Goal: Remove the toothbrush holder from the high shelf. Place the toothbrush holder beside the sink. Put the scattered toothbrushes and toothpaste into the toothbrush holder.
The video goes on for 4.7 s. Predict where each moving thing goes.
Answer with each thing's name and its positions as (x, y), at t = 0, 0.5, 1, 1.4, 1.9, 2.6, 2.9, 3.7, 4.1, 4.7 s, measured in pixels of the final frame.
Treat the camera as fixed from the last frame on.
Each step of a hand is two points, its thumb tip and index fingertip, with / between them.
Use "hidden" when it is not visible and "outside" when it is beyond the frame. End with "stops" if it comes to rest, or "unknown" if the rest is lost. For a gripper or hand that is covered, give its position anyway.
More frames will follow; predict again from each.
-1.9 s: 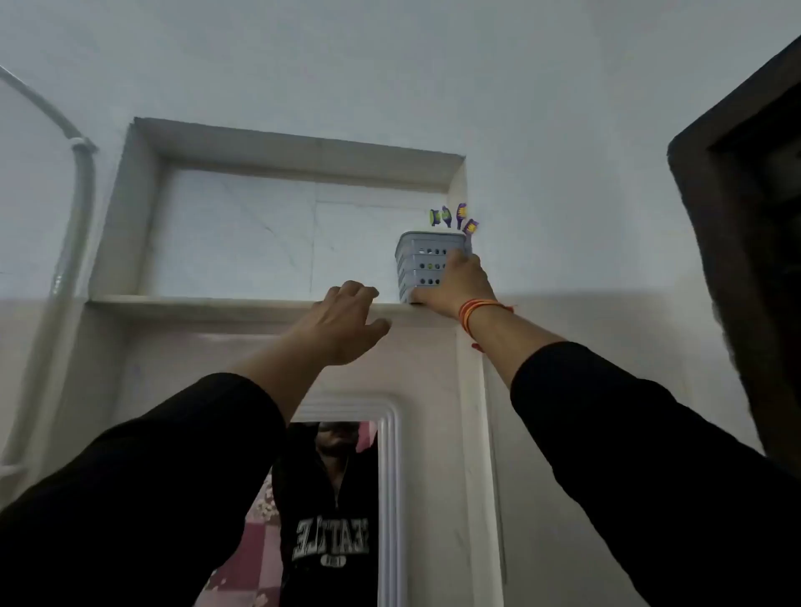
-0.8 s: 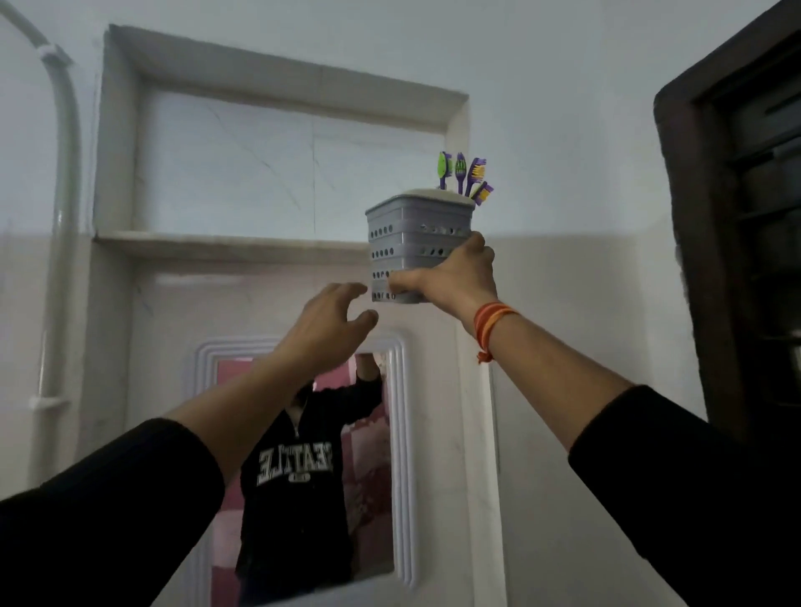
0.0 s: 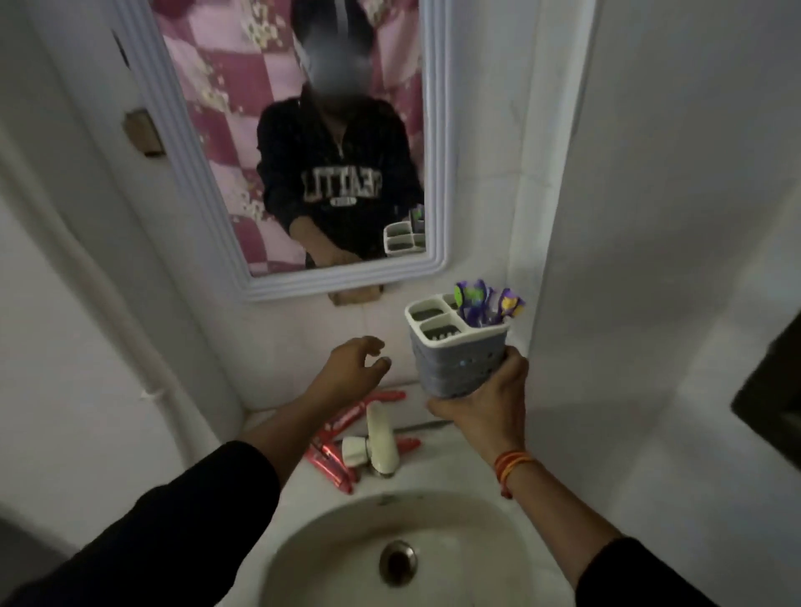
gray toothbrush holder with toothbrushes: (458, 347) (457, 428) (457, 428) (459, 425) (457, 427) stops
small red toothpaste tube: (403, 446) (403, 446) (406, 441) (405, 414) (454, 392) hidden hidden hidden hidden hidden
small red toothpaste tube: (383, 397) (383, 397) (383, 397) (383, 397) (383, 397) (383, 397) (395, 397) (465, 396) (464, 410) (468, 416)
red Closeup toothpaste tube: (343, 419) (343, 419) (343, 419) (343, 419) (343, 419) (343, 419) hidden hidden hidden (363, 408)
left hand: (389, 360)/(382, 348) (393, 419)/(398, 416) (400, 448)/(405, 429) (415, 419)/(411, 410) (452, 392)/(455, 377) (422, 369)/(421, 374) (386, 394)/(396, 383) (459, 388)/(455, 381) (462, 358)/(446, 377) (359, 415)/(354, 398)
right hand: (427, 402)/(490, 353) (430, 479)/(484, 433) (424, 477)/(479, 431) (435, 472)/(454, 426) (439, 466)/(454, 456) (448, 468)/(465, 435) (458, 459)/(462, 437) (449, 478)/(464, 435) (451, 469)/(464, 435) (448, 472)/(472, 448)

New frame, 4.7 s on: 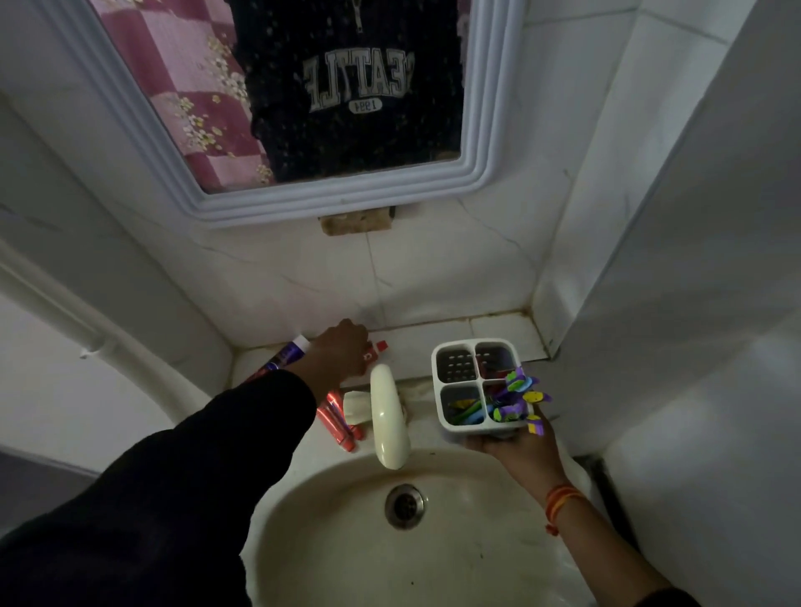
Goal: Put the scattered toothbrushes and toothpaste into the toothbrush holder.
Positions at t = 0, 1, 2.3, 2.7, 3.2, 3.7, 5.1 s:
red Closeup toothpaste tube: (369, 354) (454, 374) (447, 364) (446, 365) (449, 365) (447, 371) hidden
slim red toothpaste tube: (347, 414) (347, 414) (394, 312) (430, 359) (493, 346) (467, 368) hidden
slim red toothpaste tube: (334, 424) (334, 424) (334, 424) (334, 424) (334, 424) (334, 424) (450, 390)
left hand: (364, 362)/(359, 341) (465, 357)/(460, 340) (398, 271)/(398, 263) (451, 296)/(448, 293) (492, 282)/(485, 277) (462, 342)/(457, 335) (446, 366)/(455, 353)
right hand: (468, 439)/(496, 407) (468, 447)/(486, 404) (467, 451)/(480, 409) (457, 444)/(477, 406) (462, 445)/(479, 408) (465, 444)/(483, 403) (464, 447)/(479, 410)

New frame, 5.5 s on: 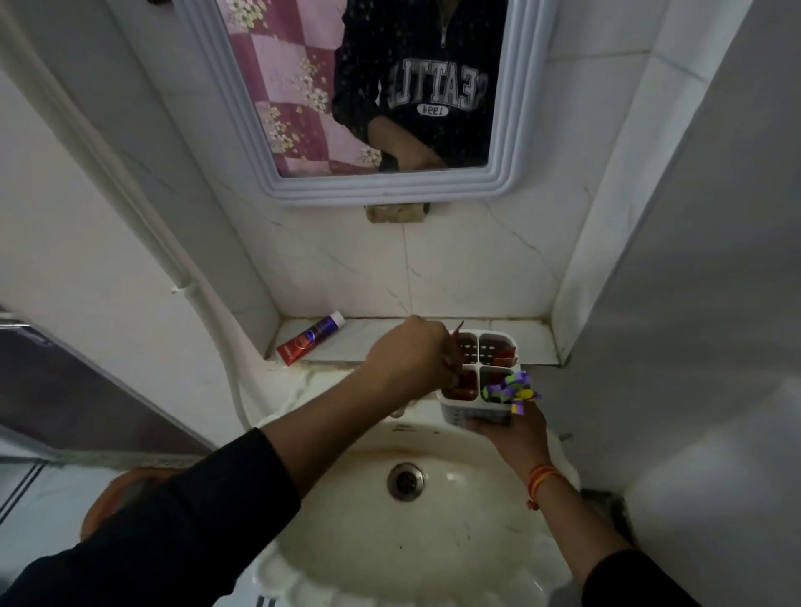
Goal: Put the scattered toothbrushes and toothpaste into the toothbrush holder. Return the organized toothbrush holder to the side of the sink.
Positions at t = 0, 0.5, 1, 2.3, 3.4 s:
gray toothbrush holder with toothbrushes: (481, 377) (480, 375) (479, 374) (475, 376) (516, 315)
small red toothpaste tube: (502, 357) (503, 356) (502, 356) (497, 358) (532, 294)
red Closeup toothpaste tube: (457, 340) (458, 347) (457, 347) hidden (495, 287)
slim red toothpaste tube: (458, 382) (457, 383) (453, 383) (457, 386) (501, 314)
purple and red toothpaste tube with white cap: (309, 339) (306, 332) (316, 340) (463, 350) hidden
left hand: (453, 372)/(457, 362) (330, 354)/(335, 321) (324, 364)/(307, 338) (452, 352)/(449, 350) (488, 269)/(500, 285)
right hand: (465, 424)/(488, 390) (465, 426)/(485, 390) (457, 416)/(478, 389) (462, 422)/(478, 391) (516, 358)/(540, 330)

